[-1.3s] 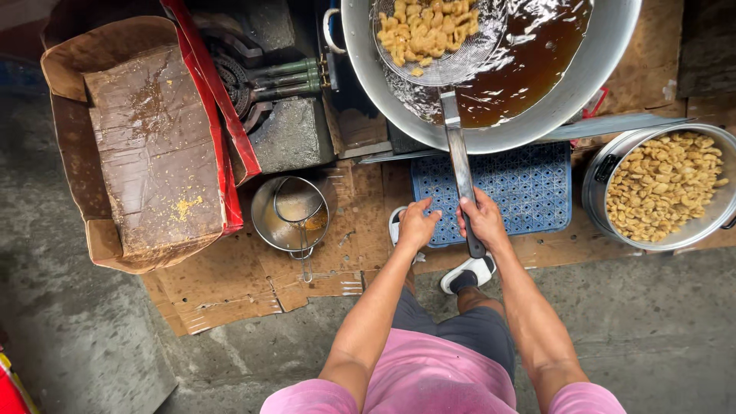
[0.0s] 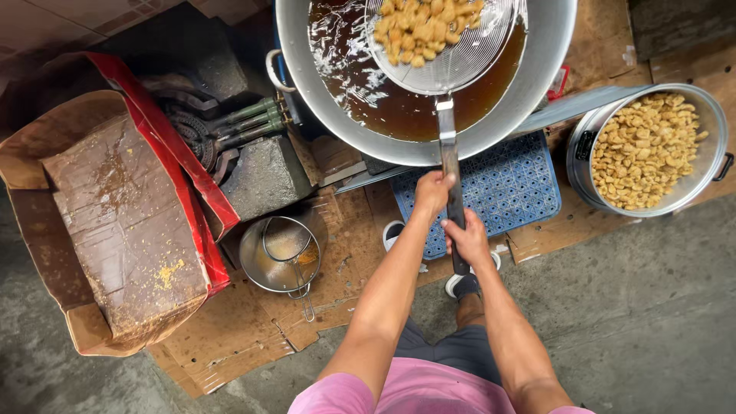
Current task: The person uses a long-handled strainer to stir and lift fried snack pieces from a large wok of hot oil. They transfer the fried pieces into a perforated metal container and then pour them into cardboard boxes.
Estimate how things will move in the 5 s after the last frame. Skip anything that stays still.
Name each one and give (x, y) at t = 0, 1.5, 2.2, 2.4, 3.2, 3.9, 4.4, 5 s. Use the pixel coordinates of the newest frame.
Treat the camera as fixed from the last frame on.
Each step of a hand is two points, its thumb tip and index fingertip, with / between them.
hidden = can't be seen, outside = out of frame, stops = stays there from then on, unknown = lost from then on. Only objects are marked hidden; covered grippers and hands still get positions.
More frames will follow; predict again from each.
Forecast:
large wire spider strainer with dark handle: (442, 63) (453, 132) (445, 131) (451, 132) (618, 217) (593, 225) (630, 211) (469, 188)
left hand: (453, 177)/(451, 177) (483, 252)/(479, 250) (493, 254)/(490, 252) (498, 252)/(494, 251) (632, 302)/(619, 291) (624, 281)/(615, 276) (623, 302)/(608, 293) (488, 330)/(478, 321)
right hand: (443, 220)/(449, 220) (481, 289)/(490, 280) (497, 293)/(505, 285) (502, 294)/(510, 285) (612, 320)/(620, 318) (616, 305)/(628, 301) (608, 325)/(613, 327) (480, 361)/(486, 352)

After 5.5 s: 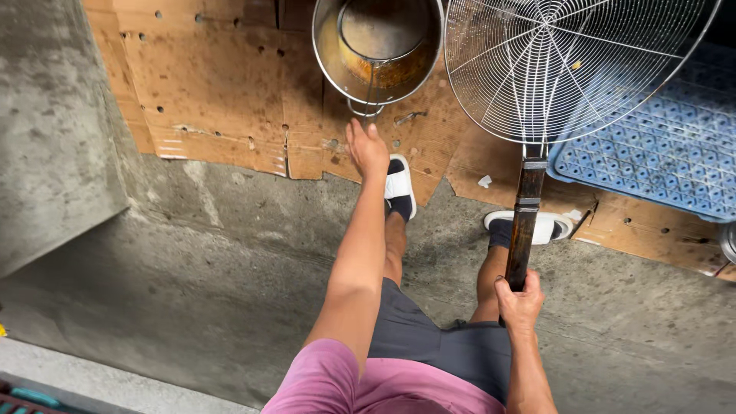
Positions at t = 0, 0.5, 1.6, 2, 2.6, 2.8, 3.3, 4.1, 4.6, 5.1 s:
large wire spider strainer with dark handle: (546, 80) (488, 57) (414, 52) (437, 42) (394, 93) stops
fine mesh strainer with wire handle: (383, 29) (390, 46) (314, 143) (362, 110) (523, 130) outside outside outside outside outside
left hand: (373, 128)/(354, 120) (395, 121)/(398, 122) (365, 280)/(365, 273) (397, 274)/(399, 266) (458, 324)/(463, 308) (537, 364)/(541, 339) outside outside outside outside
right hand: (501, 276)/(514, 274) (500, 223)/(512, 217) (514, 181)/(528, 168) (516, 170)/(532, 141) (459, 300)/(472, 270) (546, 329)/(575, 301) outside outside outside outside

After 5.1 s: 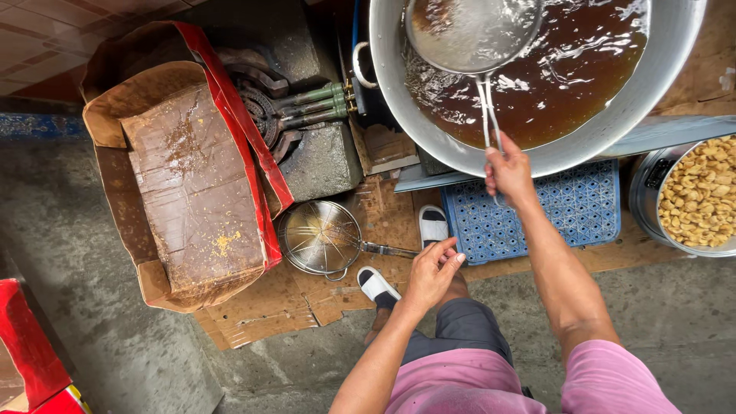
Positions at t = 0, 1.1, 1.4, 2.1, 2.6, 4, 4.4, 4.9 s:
fine mesh strainer with wire handle: (475, 32) (588, 21) (528, 23) (457, 24) (530, 11) (547, 43) (484, 27) (466, 16)
left hand: (463, 258)/(456, 240) (467, 260)/(462, 243) (463, 266)/(457, 248) (465, 269)/(458, 250) (473, 266)/(466, 247) (489, 257)/(481, 238) (479, 260)/(471, 240) (473, 261)/(464, 241)
right hand: (488, 152)/(497, 130) (579, 115)/(592, 91) (526, 115)/(532, 93) (454, 134)/(459, 114) (521, 130)/(533, 107) (533, 137)/(538, 119) (484, 133)/(488, 114) (460, 123)/(463, 102)

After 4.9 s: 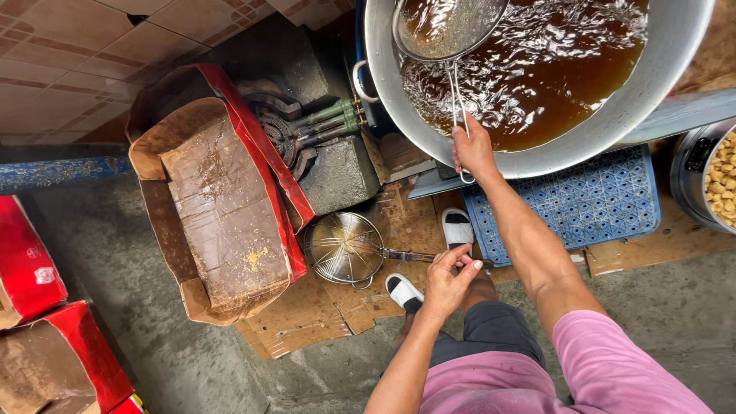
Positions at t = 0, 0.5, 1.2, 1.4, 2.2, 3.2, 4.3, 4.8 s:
fine mesh strainer with wire handle: (449, 25) (545, 7) (618, 19) (584, 29) (441, 18) (471, 74) (485, 102) (483, 115)
left hand: (479, 265)/(470, 246) (486, 266)/(476, 247) (489, 270)/(480, 250) (487, 272)/(477, 252) (454, 277)/(444, 258) (466, 283)/(455, 260) (461, 289)/(449, 268) (454, 304)/(441, 284)
right hand: (456, 128)/(457, 107) (539, 124)/(548, 105) (617, 117)/(631, 92) (579, 131)/(586, 109) (454, 130)/(456, 111) (506, 194)/(509, 169) (531, 218)/(535, 195) (518, 241)/(521, 216)

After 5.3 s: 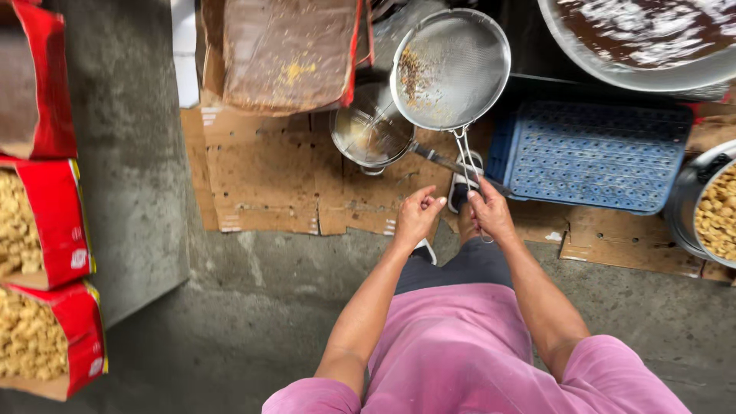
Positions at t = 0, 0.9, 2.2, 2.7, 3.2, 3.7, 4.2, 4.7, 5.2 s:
fine mesh strainer with wire handle: (451, 76) (369, 126) (395, 165) stops
perforated metal steamer pot with black handles: (711, 209) (711, 209) (711, 209) (711, 209) (711, 209) (702, 244) outside (665, 290) (541, 285)
left hand: (443, 200)/(433, 187) (401, 226)/(395, 219) (659, 340)/(653, 328) outside/(735, 291) (714, 220)/(702, 211) (657, 207)/(646, 200) (675, 247)/(660, 241) (567, 328)/(556, 325) (462, 381)/(463, 379)
right hand: (469, 194)/(473, 176) (409, 192)/(415, 177) outside outside outside outside outside outside (656, 232)/(658, 245)

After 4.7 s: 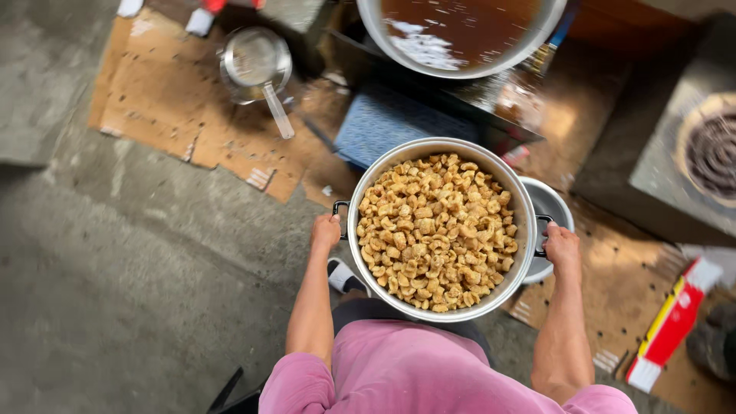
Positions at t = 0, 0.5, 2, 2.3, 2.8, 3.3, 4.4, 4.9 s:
perforated metal steamer pot with black handles: (442, 229) (327, 169) (178, 78) (163, 83) (113, 53) (78, 46) (72, 41) (27, 67)
left hand: (338, 213)/(335, 216) (211, 200)/(218, 208) (91, 148)/(94, 150) (89, 165)/(79, 158) (3, 124)/outside outside unknown
right hand: (552, 220)/(544, 232) (409, 111)/(414, 131) (244, 4)/(247, 22) (227, 9)/(233, 31) (249, 35)/(239, 53) (192, 123)/(190, 105) (186, 75)/(184, 77) (164, 18)/(159, 37)

